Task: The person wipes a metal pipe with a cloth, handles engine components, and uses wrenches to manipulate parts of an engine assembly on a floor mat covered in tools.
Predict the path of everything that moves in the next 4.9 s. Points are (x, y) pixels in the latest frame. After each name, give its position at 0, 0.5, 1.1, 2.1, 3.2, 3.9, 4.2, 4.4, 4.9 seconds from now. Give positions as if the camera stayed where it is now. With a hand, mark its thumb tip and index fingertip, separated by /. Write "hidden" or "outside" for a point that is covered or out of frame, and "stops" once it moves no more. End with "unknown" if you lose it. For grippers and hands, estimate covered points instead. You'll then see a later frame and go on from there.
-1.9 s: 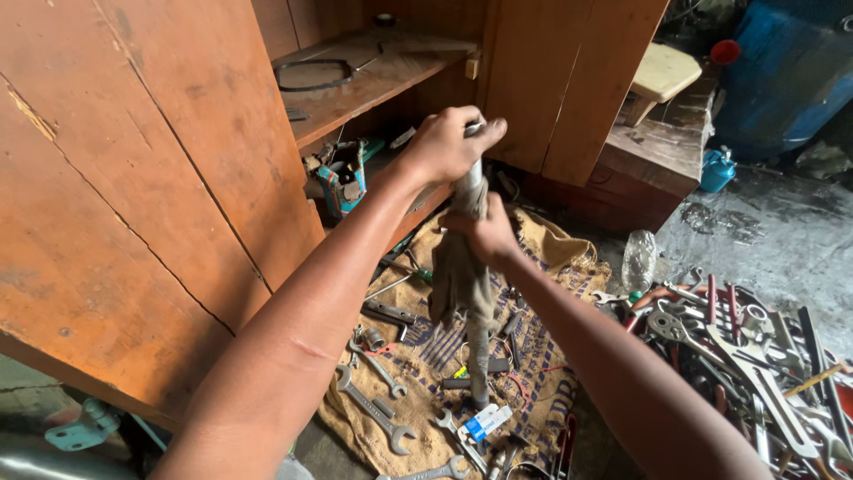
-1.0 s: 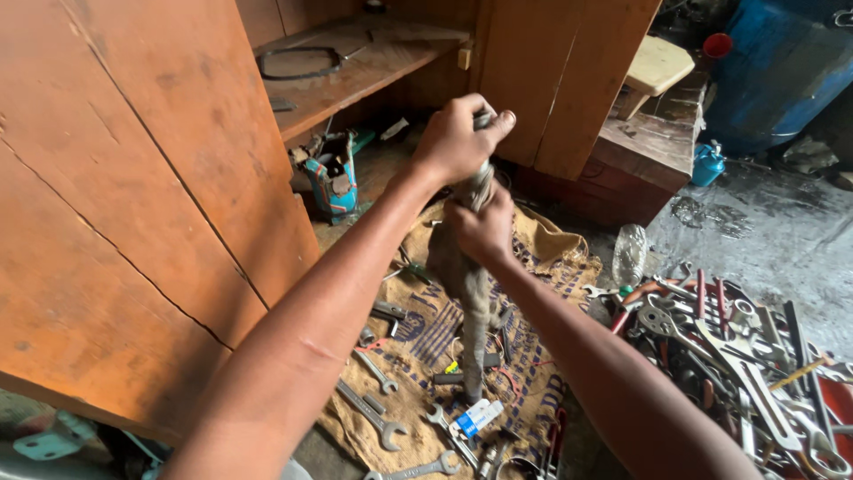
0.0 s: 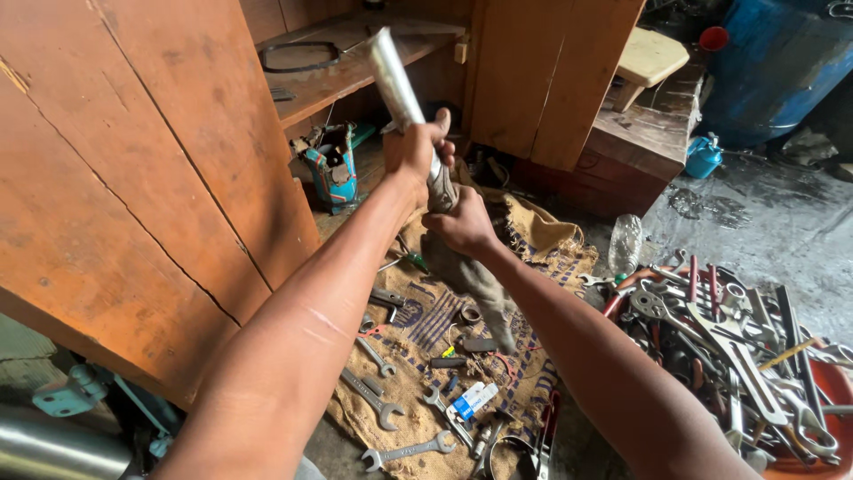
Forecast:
long silver metal pipe: (444, 193) (416, 163) (401, 155) (427, 161) (424, 140) (437, 146) (422, 132) (436, 133) (474, 212)
grey rag: (457, 260) (479, 275) (543, 319) (568, 295) (563, 274) (584, 318) (593, 256) (611, 267) (517, 184)
left hand: (449, 113)/(440, 134) (402, 80)/(396, 86) (377, 77)/(374, 84) (390, 88)/(381, 94) (395, 57)/(392, 64) (416, 69)/(398, 81) (393, 63)/(383, 73) (401, 52)/(395, 61) (523, 152)/(502, 161)
right hand: (431, 221)/(439, 213) (464, 254)/(470, 226) (516, 295)/(514, 299) (545, 289)/(547, 276) (549, 280)/(551, 261) (556, 302)/(553, 289) (584, 254)/(595, 260) (604, 256)/(616, 253) (539, 160)/(527, 143)

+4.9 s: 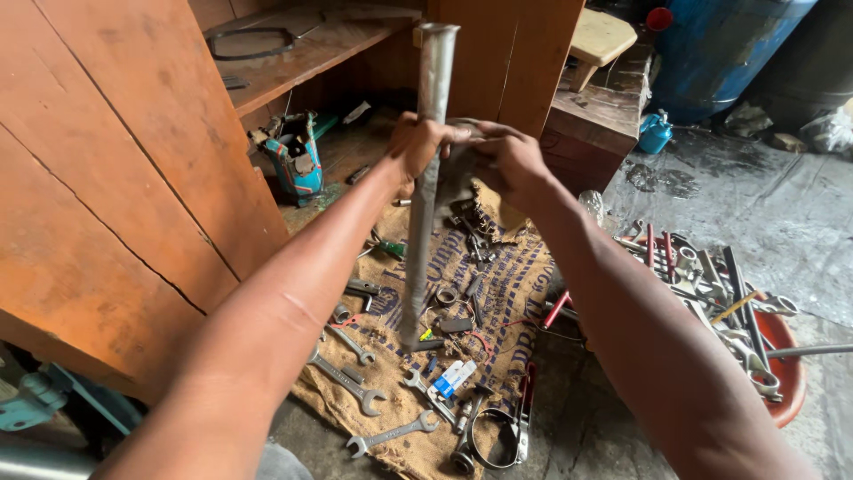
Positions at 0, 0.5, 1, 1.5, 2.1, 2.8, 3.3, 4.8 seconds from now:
long silver metal pipe: (424, 193) (427, 187) (522, 208) (686, 267) (692, 271) (678, 250) (674, 270) (674, 270)
grey rag: (467, 167) (436, 172) (389, 202) (400, 211) (397, 223) (389, 236) (424, 225) (419, 278)
left hand: (467, 133)/(449, 145) (386, 92)/(389, 126) (374, 145)/(373, 155) (389, 169)/(385, 145) (399, 192)/(400, 180) (402, 204)/(403, 194) (414, 195)/(409, 186) (415, 259)/(432, 256)
right hand: (484, 141)/(472, 126) (418, 197)/(429, 178) (505, 170)/(517, 180) (654, 247)/(667, 258) (661, 263)/(682, 261) (651, 240)/(667, 234) (586, 241)/(583, 240) (475, 252)/(482, 260)

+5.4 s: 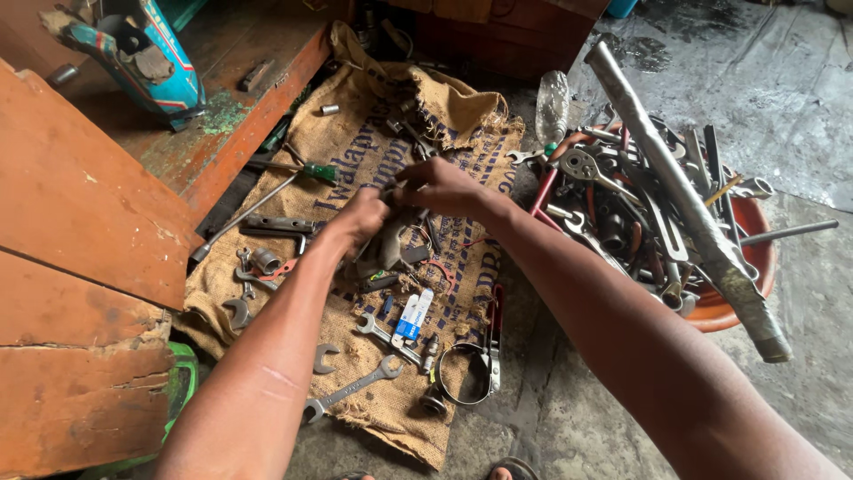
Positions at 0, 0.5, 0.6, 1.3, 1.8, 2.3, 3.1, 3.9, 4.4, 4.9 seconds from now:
grey rag: (386, 237) (375, 241) (359, 241) (342, 259) (332, 251) (329, 248) (324, 246) (311, 244) (313, 241) (281, 223)
metal rod with disc end: (397, 187) (376, 180) (372, 179) (344, 171) (331, 170) (330, 169) (317, 165) (303, 163) (301, 156) (285, 134)
red-handled oil filter wrench: (482, 357) (482, 357) (482, 357) (455, 222) (415, 156) stops
flanged metal socket: (433, 401) (433, 401) (433, 401) (433, 401) (433, 401) (419, 228) (398, 198) stops
long open-end wrench: (352, 389) (352, 389) (352, 389) (352, 389) (352, 389) (352, 389) (354, 365) (402, 221) (407, 206) (407, 206)
blue and white small box: (413, 316) (413, 316) (413, 316) (413, 316) (413, 316) (413, 316) (423, 300) (447, 236) (460, 201) (460, 201)
left hand: (390, 213)/(400, 215) (377, 218)/(389, 222) (361, 209)/(371, 223) (333, 205)/(337, 218) (318, 208)/(324, 223) (316, 209)/(320, 223) (304, 206)/(311, 220) (295, 200)/(299, 217) (291, 195)/(299, 212) (270, 168)/(277, 185)
right hand: (397, 192)/(391, 183) (430, 166)/(435, 164) (454, 242)/(436, 227) (454, 199)/(460, 198) (446, 427)/(410, 395) (421, 246)/(421, 243) (378, 359)/(367, 342) (423, 227)/(399, 215) (396, 364)/(368, 345) (423, 186)/(407, 192)

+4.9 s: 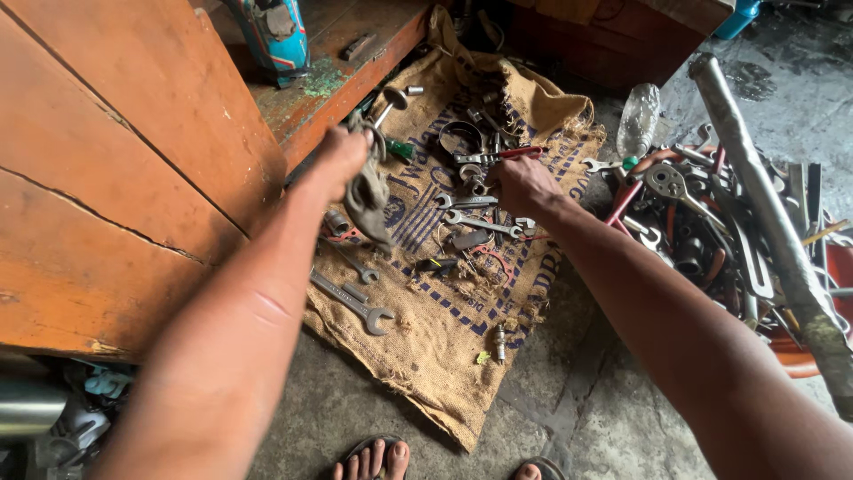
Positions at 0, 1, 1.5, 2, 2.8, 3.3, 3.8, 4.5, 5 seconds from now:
grey rag: (368, 189) (320, 112) (321, 108) (322, 105) (321, 103) (319, 106) (317, 113) (317, 123) (317, 122)
metal rod with disc end: (388, 107) (364, 19) (368, 23) (369, 19) (370, 18) (364, 26) (364, 41) (367, 64) (366, 62)
large open-end wrench: (353, 301) (353, 301) (361, 247) (480, 201) (492, 202) stops
small combination wrench: (355, 265) (355, 265) (357, 239) (478, 180) (488, 189) stops
dark flat metal bar tool: (346, 188) (346, 188) (346, 188) (346, 188) (346, 188) (327, 179) (354, 178) (389, 175) (427, 144)
short steel socket: (336, 218) (336, 218) (336, 218) (336, 218) (336, 218) (336, 218) (320, 213) hidden hidden
left hand: (368, 136)/(371, 153) (330, 44)/(341, 66) (337, 44)/(345, 66) (335, 41)/(343, 65) (339, 36)/(343, 61) (335, 41)/(336, 66) (336, 58)/(334, 80) (340, 72)/(330, 88) (333, 74)/(323, 87)
right hand: (504, 178)/(487, 181) (345, 296)/(339, 252) (371, 253)/(385, 249) (505, 209)/(487, 185) (403, 231)/(404, 228) (337, 221)/(344, 175) (289, 230)/(332, 207) (412, 207)/(405, 187) (433, 187)/(439, 196)

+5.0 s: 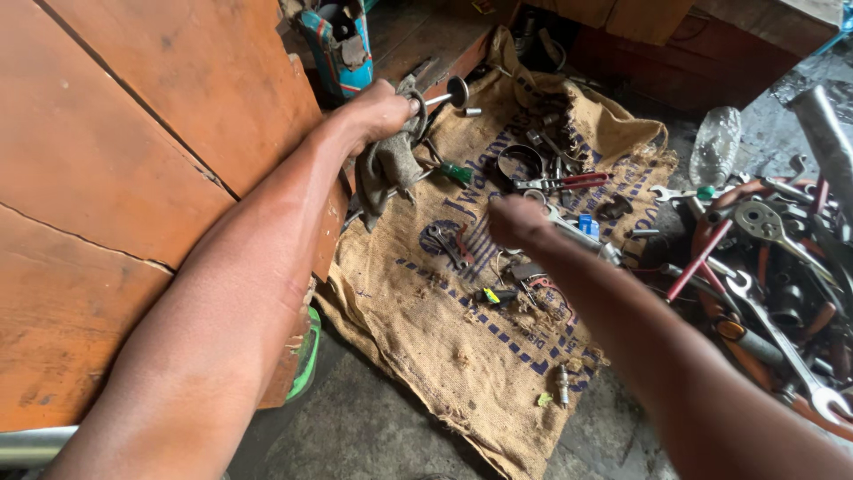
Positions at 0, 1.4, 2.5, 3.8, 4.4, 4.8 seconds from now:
grey rag: (389, 157) (388, 168) (479, 223) (582, 199) (602, 160) (618, 173)
metal rod with disc end: (444, 97) (439, 111) (511, 177) hidden hidden hidden
green-handled screwdriver: (456, 172) (466, 182) (626, 247) stops
left hand: (411, 110)/(398, 121) (411, 117)/(389, 124) (494, 174)/(490, 191) (549, 130)/(581, 141) (580, 136)/(607, 140) (598, 155)/(590, 175)
right hand: (498, 221)/(504, 231) (419, 198)/(413, 184) (554, 189)/(542, 164) (595, 213)/(580, 213) (605, 179)/(620, 172) (645, 154)/(628, 187)

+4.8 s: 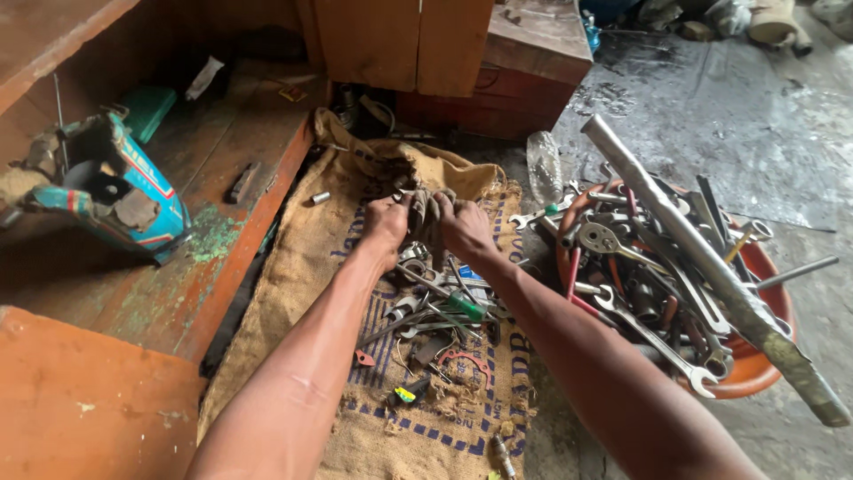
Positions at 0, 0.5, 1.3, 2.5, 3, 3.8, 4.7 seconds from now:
grey rag: (422, 216) (375, 205) (386, 204) (378, 223) (362, 234) (356, 237) (383, 230)
left hand: (403, 203)/(400, 225) (336, 170)/(348, 177) (323, 163)/(343, 178) (368, 165)/(381, 175) (341, 176)/(336, 190) (342, 196)/(362, 219) (345, 186)/(370, 196)
right hand: (435, 196)/(435, 227) (377, 207)/(380, 216) (431, 223)/(436, 226) (566, 215)/(563, 210) (493, 226)/(484, 229) (442, 231)/(439, 226) (399, 200)/(413, 192)

